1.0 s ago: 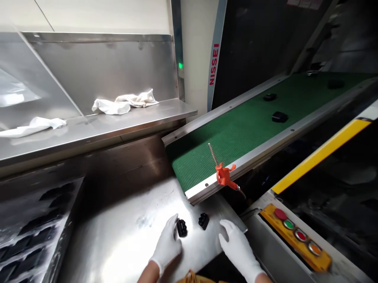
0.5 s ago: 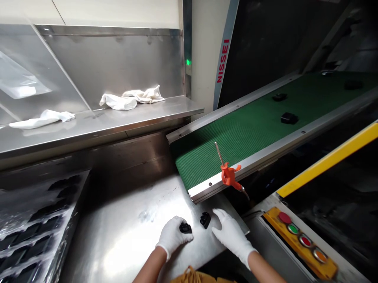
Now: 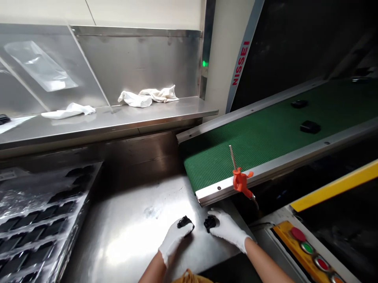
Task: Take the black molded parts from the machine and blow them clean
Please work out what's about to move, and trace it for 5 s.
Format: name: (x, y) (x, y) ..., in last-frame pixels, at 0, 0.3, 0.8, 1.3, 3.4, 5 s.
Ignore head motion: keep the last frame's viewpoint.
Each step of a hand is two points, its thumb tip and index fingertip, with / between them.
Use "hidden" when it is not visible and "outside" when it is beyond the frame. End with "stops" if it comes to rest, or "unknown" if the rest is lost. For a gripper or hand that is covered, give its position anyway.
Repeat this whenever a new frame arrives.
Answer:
black molded plastic part: (185, 223) (184, 227) (186, 239) (188, 242) (190, 246) (190, 246)
black molded plastic part: (210, 223) (210, 225) (210, 236) (206, 232) hidden (207, 241)
left hand: (191, 223)/(189, 225) (186, 225)/(189, 222) (184, 226)/(190, 228) (186, 223)/(201, 232) (181, 223)/(204, 242) (213, 253)/(212, 246)
right hand: (213, 229)/(208, 212) (209, 229)/(208, 224) (205, 235)/(204, 235) (209, 225)/(204, 220) unknown

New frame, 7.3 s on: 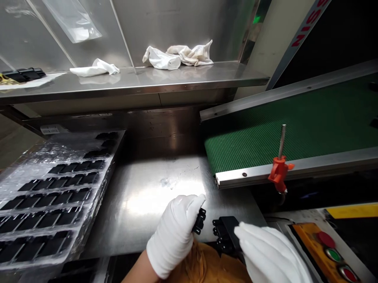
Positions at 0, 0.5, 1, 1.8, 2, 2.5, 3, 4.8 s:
black molded plastic part: (200, 221) (192, 214) (191, 210) (206, 213) (206, 212) (199, 214) (204, 235) outside
black molded plastic part: (227, 234) (220, 215) (220, 204) (217, 208) (217, 209) stops
orange air blow gun: (279, 171) (279, 171) (279, 171) (279, 171) (279, 171) (279, 171) (290, 175) outside
left hand: (198, 219)/(208, 202) (190, 199)/(195, 204) (200, 215)/(196, 203) (213, 213)/(210, 208) (213, 213)/(209, 207) (206, 210)/(204, 209) (218, 247)/(212, 229) outside
right hand: (252, 260)/(251, 249) (223, 218)/(219, 211) (227, 209)/(221, 201) (226, 215)/(223, 210) (227, 217)/(221, 204) (257, 212)/(262, 201) (277, 175)/(279, 157) outside

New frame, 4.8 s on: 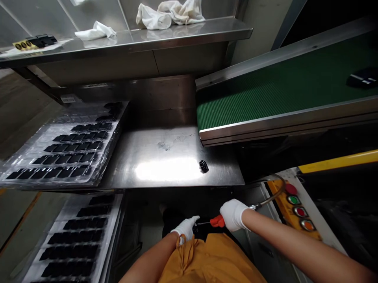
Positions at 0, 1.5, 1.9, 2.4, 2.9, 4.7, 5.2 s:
black molded plastic part: (194, 226) (189, 226) (185, 223) (185, 229) hidden (189, 226) (186, 218)
orange air blow gun: (218, 222) (216, 223) (216, 228) stops
left hand: (196, 239)/(199, 218) (191, 234)/(194, 221) (194, 230)/(190, 220) (189, 223)/(187, 219) unknown
right hand: (232, 228)/(229, 223) (229, 229)/(228, 225) (229, 232)/(227, 226) (228, 232)/(226, 227) (224, 231)/(223, 227) (223, 231)/(222, 225) (226, 231)/(225, 224)

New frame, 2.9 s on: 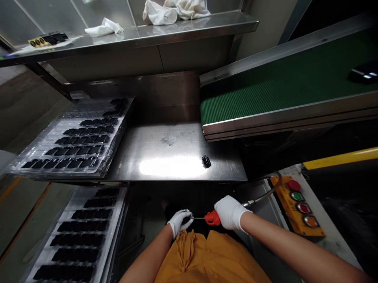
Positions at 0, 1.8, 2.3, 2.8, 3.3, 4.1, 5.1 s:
black molded plastic part: hidden (191, 218) (188, 211) (192, 216) (193, 215) (185, 209) (187, 211)
orange air blow gun: (213, 219) (213, 219) (215, 219) (215, 216) (215, 211) (213, 212) hidden
right hand: (225, 223)/(224, 219) (224, 223)/(224, 217) (227, 223)/(226, 217) (230, 221)/(227, 215) (229, 215)/(227, 210) (220, 213)/(223, 212) unknown

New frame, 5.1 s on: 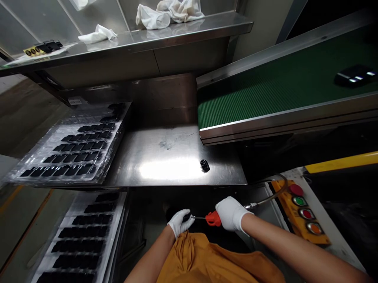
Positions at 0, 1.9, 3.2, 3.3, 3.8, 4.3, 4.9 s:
black molded plastic part: (187, 217) (191, 220) (188, 221) (186, 220) (181, 218) (185, 223) (179, 222)
left hand: (190, 210)/(187, 210) (188, 227)/(195, 217) (193, 228)/(192, 220) (192, 227)/(191, 219) (190, 219)/(184, 213) (188, 213)/(186, 214) (181, 213)/(178, 212)

